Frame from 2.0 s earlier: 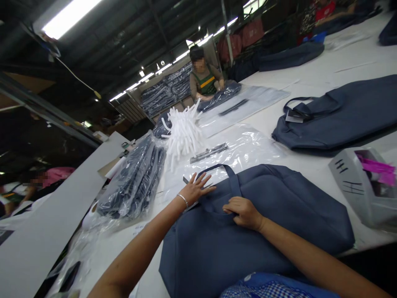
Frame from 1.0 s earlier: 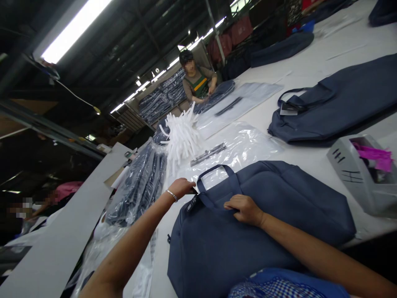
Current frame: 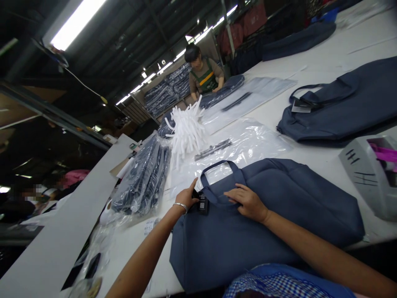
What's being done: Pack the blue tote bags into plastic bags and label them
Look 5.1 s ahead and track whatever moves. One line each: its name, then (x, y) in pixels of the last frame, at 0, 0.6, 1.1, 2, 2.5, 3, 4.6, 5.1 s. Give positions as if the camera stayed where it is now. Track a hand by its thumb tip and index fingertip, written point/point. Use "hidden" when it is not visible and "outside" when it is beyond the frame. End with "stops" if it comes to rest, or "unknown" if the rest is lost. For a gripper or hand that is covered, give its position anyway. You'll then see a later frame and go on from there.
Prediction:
blue tote bag: (264, 219) (261, 219) (257, 219) (252, 218) (253, 220) (246, 222) (236, 219) (237, 208)
left hand: (197, 202)/(196, 179) (196, 199)/(194, 180) (203, 202)/(197, 191) (211, 212)/(202, 197) (225, 221)/(223, 207) (234, 226)/(228, 210) unknown
right hand: (237, 203)/(225, 196) (202, 212)/(202, 205) (210, 219)/(208, 218) (231, 236)/(223, 224) (234, 239)/(225, 227) (287, 246)/(283, 264) (231, 254)/(206, 244) (226, 174)/(225, 163)

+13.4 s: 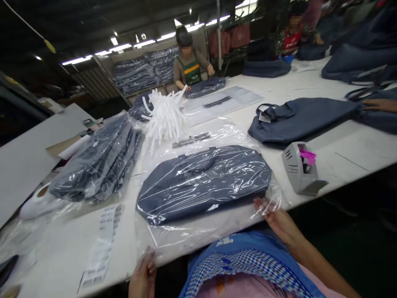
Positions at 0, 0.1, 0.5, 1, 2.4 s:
blue tote bag: (205, 184) (205, 184) (206, 184) (202, 180) (191, 156)
clear plastic bag: (206, 195) (207, 195) (207, 194) (203, 187) (194, 161)
right hand: (265, 203)/(267, 199) (259, 206)/(261, 203) (231, 218)/(233, 209) (227, 210)/(223, 193) (228, 170)/(227, 168)

